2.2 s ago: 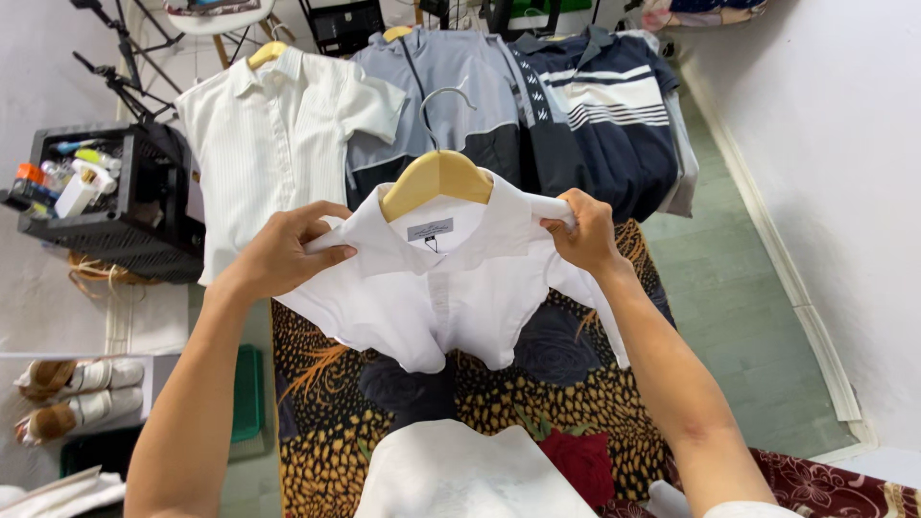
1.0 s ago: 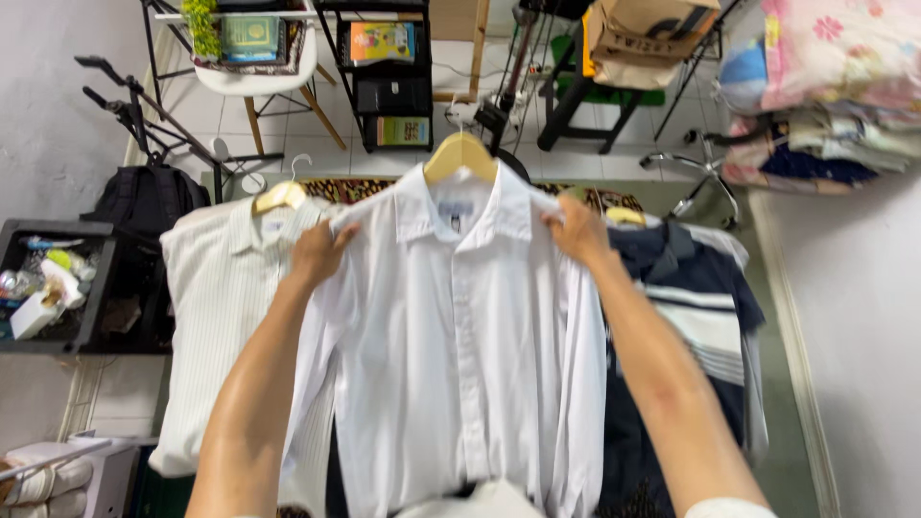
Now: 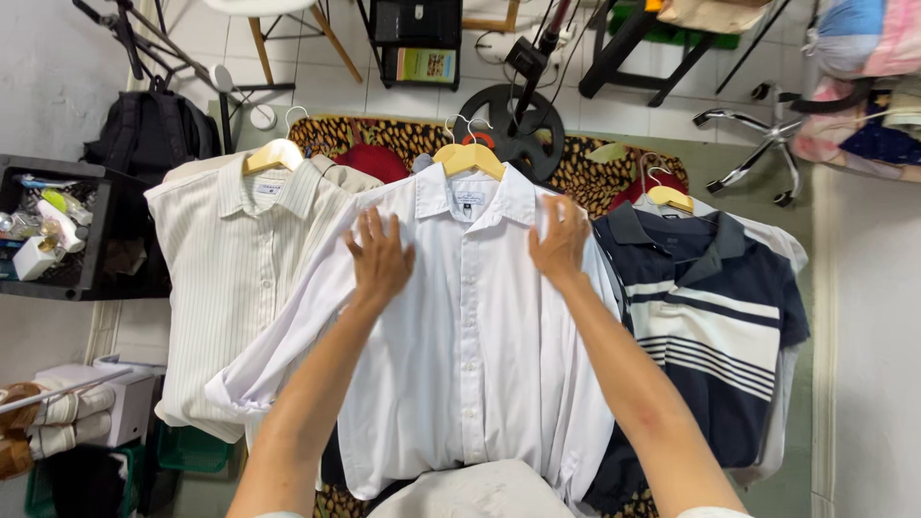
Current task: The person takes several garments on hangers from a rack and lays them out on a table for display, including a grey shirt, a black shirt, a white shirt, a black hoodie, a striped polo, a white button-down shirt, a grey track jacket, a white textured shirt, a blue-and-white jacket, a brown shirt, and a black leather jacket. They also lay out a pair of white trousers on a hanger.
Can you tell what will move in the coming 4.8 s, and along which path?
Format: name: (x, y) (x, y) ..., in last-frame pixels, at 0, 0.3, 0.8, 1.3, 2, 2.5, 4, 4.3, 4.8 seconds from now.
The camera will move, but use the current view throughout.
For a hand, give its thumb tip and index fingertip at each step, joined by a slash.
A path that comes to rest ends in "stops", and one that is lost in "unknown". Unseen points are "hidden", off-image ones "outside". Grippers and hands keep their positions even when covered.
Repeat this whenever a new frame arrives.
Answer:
left hand: (411, 247)/(390, 216) (423, 321)/(407, 285) (419, 430)/(404, 396) outside/(316, 512) outside outside outside outside outside
right hand: (531, 227)/(545, 196) (477, 304)/(489, 264) (437, 437)/(444, 394) outside/(350, 499) outside outside outside outside outside

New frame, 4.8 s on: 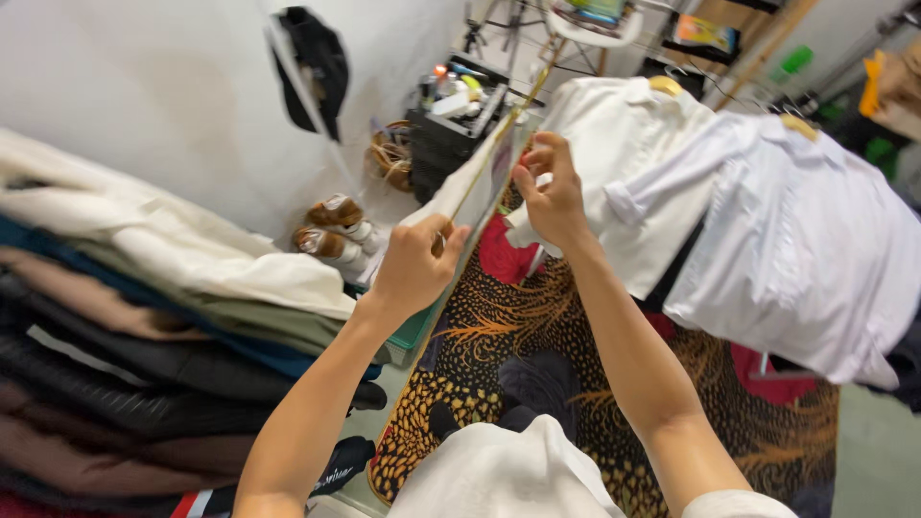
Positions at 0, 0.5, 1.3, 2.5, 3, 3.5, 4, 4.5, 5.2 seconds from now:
off-white trousers on yellow wire hanger: (453, 201) (715, 353) outside outside outside (915, 317) outside outside outside
left hand: (466, 229)/(450, 240) (734, 375)/(705, 368) outside outside (883, 214)/(866, 220) (841, 236)/(831, 238) (857, 247)/(847, 233) (856, 319)/(846, 306) (768, 323)/(737, 308)
right hand: (518, 169)/(536, 137) (806, 320)/(823, 305) outside outside outside (914, 278)/(915, 282) outside (869, 297)/(876, 274) (789, 318)/(781, 284)

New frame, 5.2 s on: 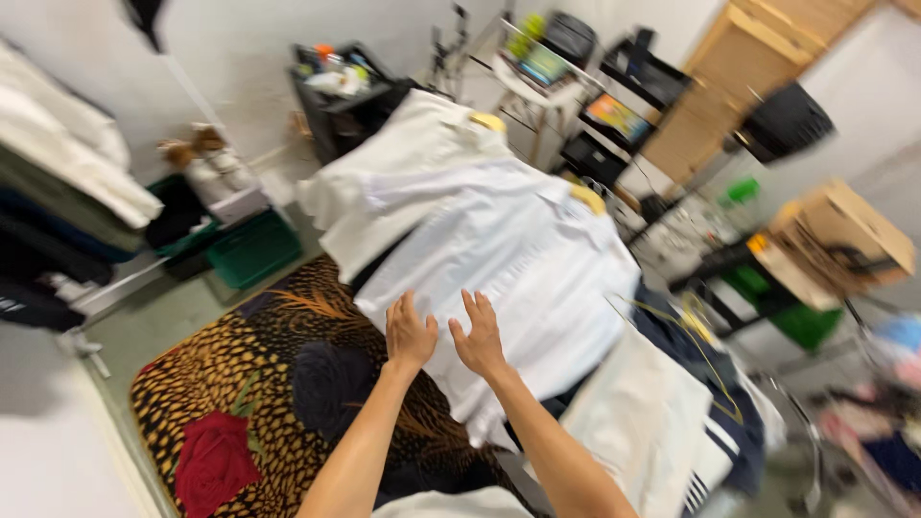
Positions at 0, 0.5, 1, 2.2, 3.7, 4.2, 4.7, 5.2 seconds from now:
cream textured shirt on hanger: (72, 137) (72, 137) (72, 137) (50, 24) (156, 155) (134, 200) (179, 225) (291, 159)
left hand: (430, 317)/(409, 289) (264, 306)/(241, 301) (180, 215)/(166, 223) outside (29, 114)/(56, 85) outside/(57, 146) (114, 140)/(121, 137) (255, 89)/(257, 84)
right hand: (452, 320)/(466, 289) (281, 289)/(290, 259) (207, 196)/(210, 177) outside outside (198, 142)/(199, 121) (255, 209)/(259, 217) (361, 135)/(375, 144)

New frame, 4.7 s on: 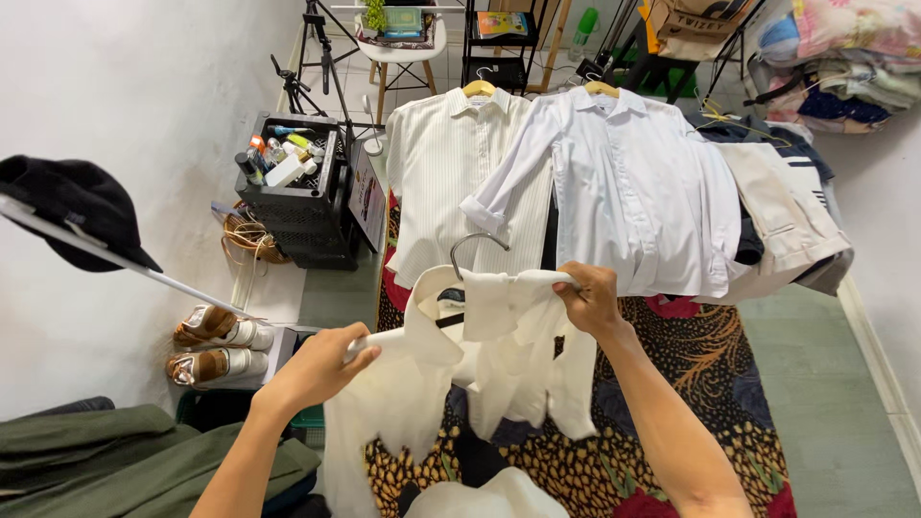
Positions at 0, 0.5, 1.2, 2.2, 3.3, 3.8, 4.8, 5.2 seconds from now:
cream textured shirt on hanger: (453, 367) (489, 219) (454, 154) (484, 170) stops
olive green shirt on white hanger: (144, 460) (144, 460) (144, 460) (144, 460) (144, 460) (144, 460) (71, 385) (53, 353)
left hand: (379, 350)/(364, 347) (397, 211)/(383, 208) (403, 112)/(396, 115) (441, 155)/(433, 144) (353, 324)/(324, 326) (183, 479)/outside outside outside
right hand: (548, 277)/(555, 280) (560, 154)/(572, 153) (506, 75)/(513, 75) (510, 132)/(516, 116) (358, 310)/(335, 280) (182, 433)/(137, 417) outside outside

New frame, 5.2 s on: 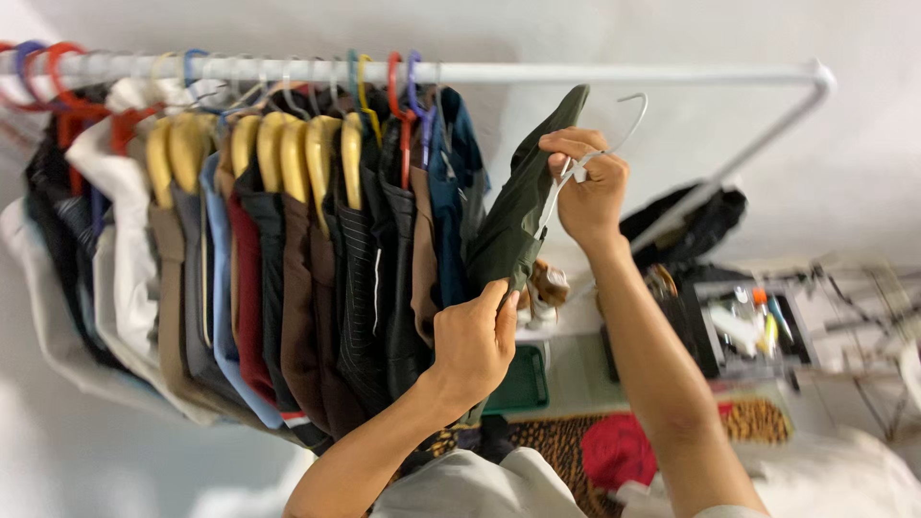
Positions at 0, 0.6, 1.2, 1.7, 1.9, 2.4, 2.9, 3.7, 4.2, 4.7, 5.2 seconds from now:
olive green shirt on white hanger: (515, 216) (575, 424) outside outside outside outside outside outside outside outside outside
left hand: (515, 297)/(510, 290) (526, 506)/(531, 489) outside outside outside outside outside outside outside outside outside
right hand: (550, 150)/(548, 145) (720, 496)/(711, 481) outside outside outside outside unknown

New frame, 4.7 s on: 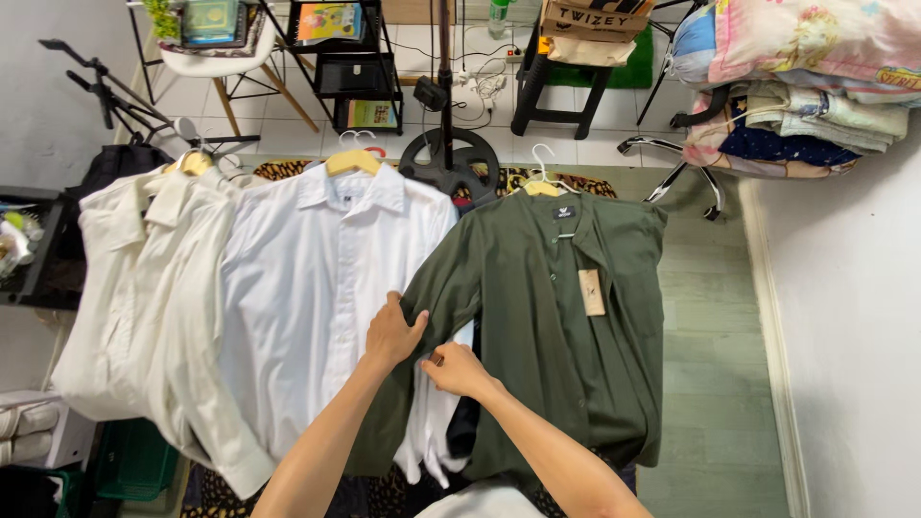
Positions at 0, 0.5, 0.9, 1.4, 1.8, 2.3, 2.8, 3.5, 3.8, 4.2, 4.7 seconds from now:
olive green shirt on white hanger: (554, 331) (530, 366) (518, 420) (518, 420) (518, 420) hidden hidden hidden hidden hidden hidden
left hand: (424, 314)/(398, 300) (394, 394)/(406, 383) (450, 442)/(435, 429) (349, 429)/(333, 416) outside outside outside outside outside outside outside
right hand: (422, 363)/(434, 371) (413, 390)/(417, 385) (463, 427)/(492, 388) (363, 441)/(361, 390) (215, 508)/(181, 466) outside outside outside outside outside outside

